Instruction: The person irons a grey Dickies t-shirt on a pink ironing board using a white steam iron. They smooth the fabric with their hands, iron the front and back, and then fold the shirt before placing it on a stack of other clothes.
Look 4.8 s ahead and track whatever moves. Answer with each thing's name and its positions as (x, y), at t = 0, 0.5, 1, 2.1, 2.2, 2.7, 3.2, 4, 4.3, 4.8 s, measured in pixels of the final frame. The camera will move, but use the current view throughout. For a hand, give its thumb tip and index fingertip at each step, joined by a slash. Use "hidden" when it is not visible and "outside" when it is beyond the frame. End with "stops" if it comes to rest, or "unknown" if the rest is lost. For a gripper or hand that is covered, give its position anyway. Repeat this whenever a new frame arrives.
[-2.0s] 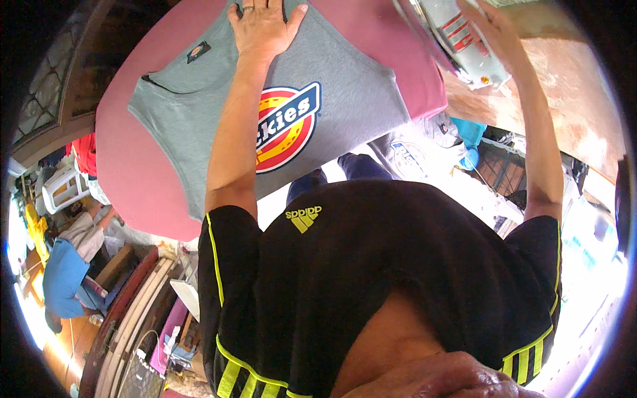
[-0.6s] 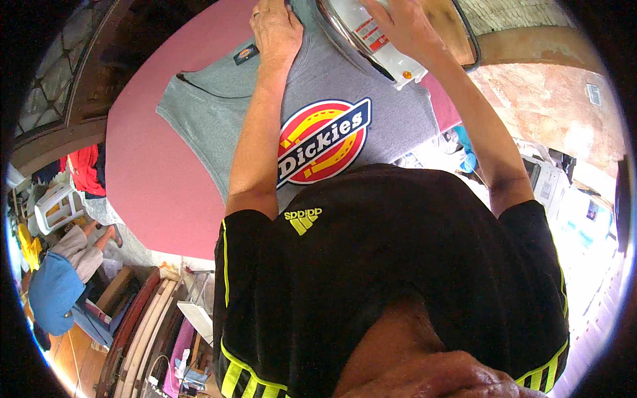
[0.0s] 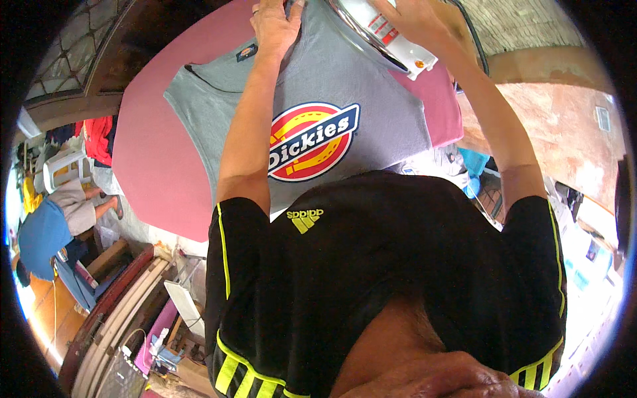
white steam iron: (383, 32) (376, 41) (345, 40) (241, 101) (239, 99) (222, 82) (217, 83) (233, 62) (298, 10) (278, 40)
grey Dickies sleeveless shirt: (301, 114) (299, 115) (295, 119) (291, 127) (291, 126) (289, 122) stops
left hand: (297, 2)/outside (288, 2)/(287, 0) (188, 79)/(183, 75) (190, 65)/(186, 74) (191, 67)/(187, 72) (173, 81)/(170, 79) (173, 86)/(171, 85) (171, 87)/(170, 88) (171, 87)/(170, 87) (164, 93)/(162, 97)
right hand: (372, 12)/outside (372, 22)/(372, 8) (354, 27)/(347, 10) (236, 98)/(239, 73) (232, 97)/(235, 72) (188, 69)/(209, 53) (167, 64)/(187, 56) (200, 55)/(217, 49) outside (258, 26)/(264, 19)

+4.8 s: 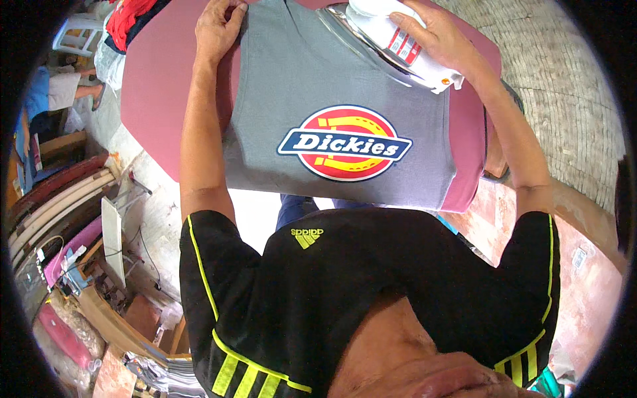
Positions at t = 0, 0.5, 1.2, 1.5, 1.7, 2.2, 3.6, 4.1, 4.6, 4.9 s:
white steam iron: (396, 44) (408, 55) (292, 44) (301, 32) (359, 45) (415, 88) (221, 135) (464, 58) (465, 102) (453, 91)
left hand: (241, 5)/(236, 8) (242, 5)/(236, 8) (240, 7)/(237, 5) (247, 84)/(245, 75) (302, 88)/(283, 59) (305, 100)/(275, 62) (219, 155)/(211, 161) (419, 146)/(416, 109) (419, 218)/(427, 206) (390, 178)/(396, 143)
right hand: (396, 21)/(396, 17) (412, 29)/(418, 29) (293, 6)/(304, 0) outside outside (421, 67)/(422, 55) (235, 105)/(234, 78) outside/(450, 3) (459, 62)/(460, 70) (460, 42)/(460, 50)

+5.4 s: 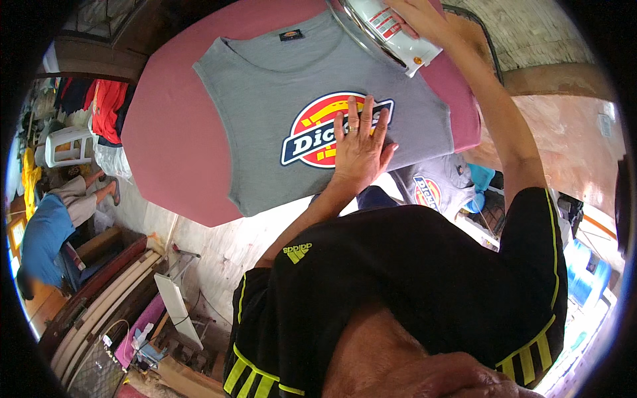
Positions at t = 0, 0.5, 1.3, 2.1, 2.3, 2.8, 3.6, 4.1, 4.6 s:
white steam iron: (383, 30) (396, 39) (474, 60) (491, 91) stops
grey Dickies sleeveless shirt: (320, 109) (320, 109) (308, 107) (324, 111) (355, 156) (414, 233) (418, 182) (414, 178) (414, 178)
left hand: (394, 147)/(385, 111) (391, 147)/(388, 109) (245, 192)/(223, 185) (238, 203)/(229, 189) (226, 220)/(217, 202) (391, 180)/(402, 167) (379, 158)/(384, 157) (381, 158)/(387, 154) (403, 203)/(414, 191)
right hand: outside/(389, 5) outside (493, 36)/(487, 40) (448, 146)/(450, 144) (466, 215)/(466, 211) (477, 281)/(483, 272) (430, 240)/(431, 239) (427, 238)/(430, 236) (381, 265)/(383, 264)

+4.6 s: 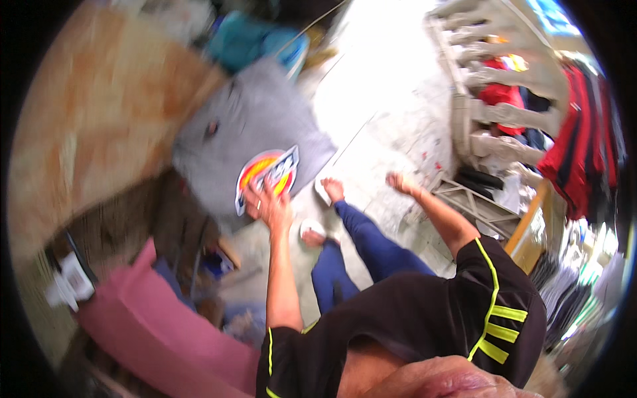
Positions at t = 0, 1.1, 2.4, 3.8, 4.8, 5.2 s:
grey Dickies sleeveless shirt: (254, 159) (254, 159) (277, 157) (269, 161) (307, 149) (463, 142)
stack of grey Dickies shirts: (254, 164) (254, 164) (282, 166) (268, 167) (320, 156) (435, 146)
left hand: (285, 192)/(265, 178) (281, 167)/(268, 145) (228, 222)/(238, 201) (228, 236)/(224, 222) (211, 178)/(209, 164) (225, 17)/outside
right hand: (389, 182)/(389, 176) (423, 224)/(419, 224) (343, 114)/(335, 122) (381, 107)/(359, 107) (405, 118)/(402, 110) (590, 291)/(596, 272)

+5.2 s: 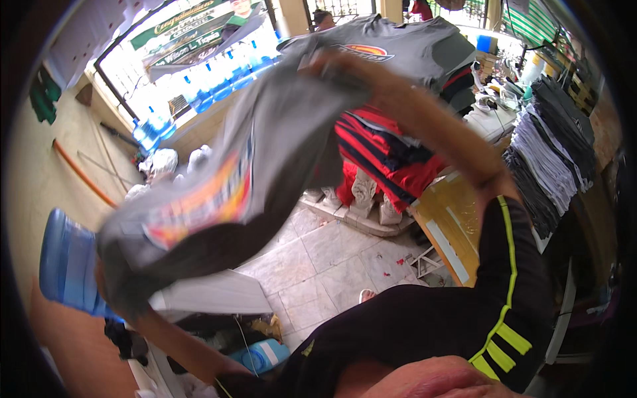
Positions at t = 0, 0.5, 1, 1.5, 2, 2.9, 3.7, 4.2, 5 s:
grey Dickies sleeveless shirt: (214, 184) outside (381, 29) (383, 35) (389, 48) (409, 69) (407, 71) (404, 65) (419, 94)
stack of grey Dickies shirts: (229, 209) outside (351, 35) (359, 37) (361, 57) (384, 86) (382, 86) (380, 79) (384, 105)
left hand: (125, 244)/(126, 237) (201, 9)/(208, 7) (313, 20)/(317, 24) (320, 24)/(326, 26) (336, 15)/(341, 19) (385, 27)/(387, 26) (385, 22)/(382, 18) (385, 36)/(393, 31) (390, 40)/(399, 38)

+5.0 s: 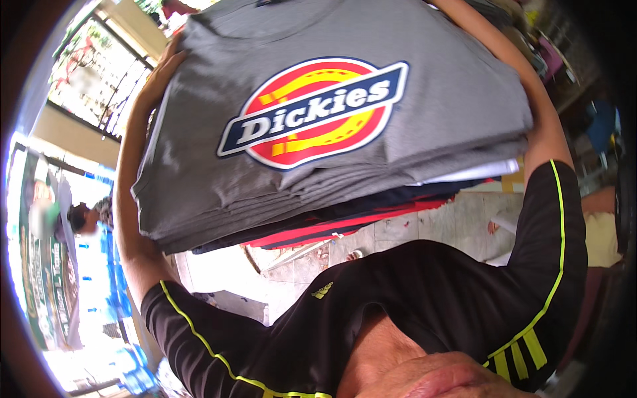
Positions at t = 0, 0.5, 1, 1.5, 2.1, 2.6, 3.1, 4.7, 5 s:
grey Dickies sleeveless shirt: (311, 88) (330, 81) stops
stack of grey Dickies shirts: (323, 164) (561, 218) stops
left hand: (191, 49)/(191, 33) (199, 159)/(198, 116) (544, 221)/(539, 199) (555, 189)/(556, 186) (592, 252)/(593, 254) (601, 280)/(606, 277) (601, 284)/(605, 280) unknown
right hand: outside (448, 49)/(412, 11) (494, 247)/(494, 241) (500, 279)/(501, 278) (467, 302)/(465, 302) (507, 320)/(502, 325) (519, 308)/(514, 311) (508, 277)/(501, 278) (514, 279)/(507, 279)

